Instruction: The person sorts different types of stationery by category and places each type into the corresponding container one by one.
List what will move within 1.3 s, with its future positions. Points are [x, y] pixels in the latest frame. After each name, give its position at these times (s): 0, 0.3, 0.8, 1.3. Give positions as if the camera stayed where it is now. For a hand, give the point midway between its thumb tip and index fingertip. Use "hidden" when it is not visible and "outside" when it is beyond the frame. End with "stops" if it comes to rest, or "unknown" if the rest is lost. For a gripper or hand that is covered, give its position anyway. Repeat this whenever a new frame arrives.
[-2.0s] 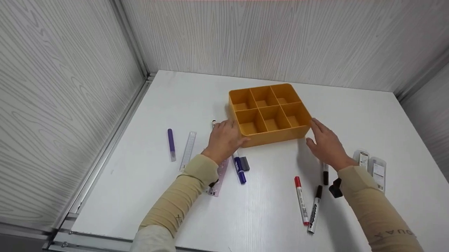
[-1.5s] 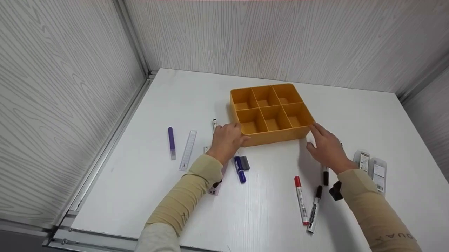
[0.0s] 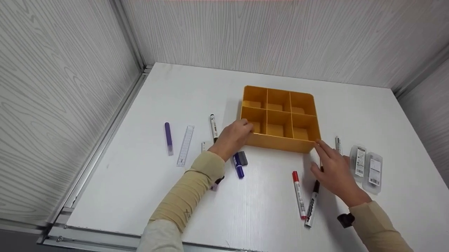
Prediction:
right hand: [310, 149] [324, 141] [322, 153] [320, 156]

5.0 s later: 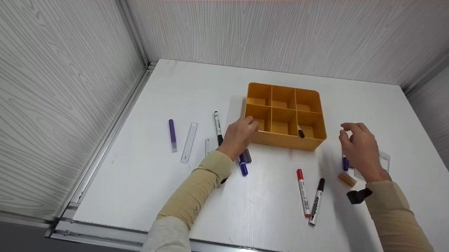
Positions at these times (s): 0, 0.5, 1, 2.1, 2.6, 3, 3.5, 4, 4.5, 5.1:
white marker with blue cap: [344, 157] [344, 157] [343, 149] [339, 141] [340, 129] [324, 127] [312, 134] [307, 132] stops
right hand: [337, 126] [343, 144] [340, 155] [338, 145] [340, 135] [326, 133] [315, 134] [304, 134] [302, 131] [333, 131]

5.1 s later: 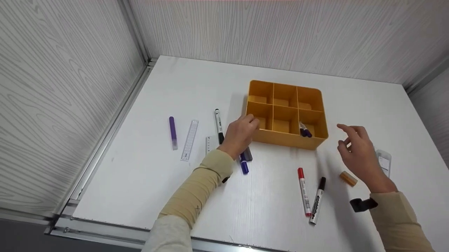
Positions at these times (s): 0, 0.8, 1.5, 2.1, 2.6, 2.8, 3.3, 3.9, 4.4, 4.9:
white marker with black cap: [317, 200] [317, 200] [319, 201] [329, 194] [340, 172] [343, 160] [331, 138] [322, 131] [314, 128] hidden
right hand: [335, 130] [338, 154] [318, 187] [325, 186] [335, 164] [337, 153] [325, 138] [317, 132] [316, 126] [308, 133]

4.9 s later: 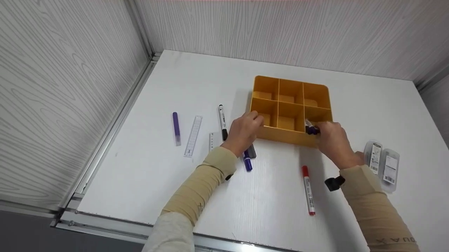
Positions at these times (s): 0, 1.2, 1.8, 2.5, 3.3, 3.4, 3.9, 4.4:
white marker with red cap: [309, 190] [309, 190] [309, 190] [307, 189] [313, 181] [315, 178] [330, 159] [337, 141]
right hand: [313, 130] [331, 127] [318, 156] [301, 183] [308, 177] [310, 175] [325, 155] [332, 140]

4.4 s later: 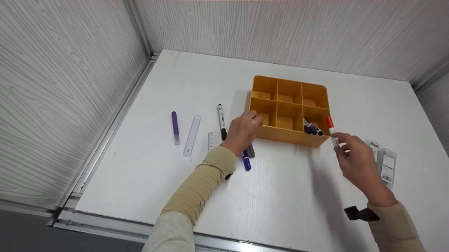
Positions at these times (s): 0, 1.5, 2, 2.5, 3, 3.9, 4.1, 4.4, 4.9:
white marker with red cap: [335, 140] [321, 127] stops
right hand: [331, 139] [317, 126] [322, 127] [318, 128] [319, 129] [377, 142] [380, 150] [379, 164] [379, 170]

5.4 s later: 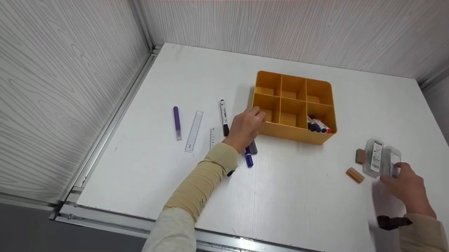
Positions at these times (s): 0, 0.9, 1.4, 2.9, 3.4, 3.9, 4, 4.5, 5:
clear plastic case with label: [391, 164] [398, 148] [384, 132] [299, 124] [296, 123] [292, 121] stops
right hand: [389, 169] [399, 155] [386, 142] [301, 125] [294, 125] [293, 121] [292, 121] [289, 121] [319, 121]

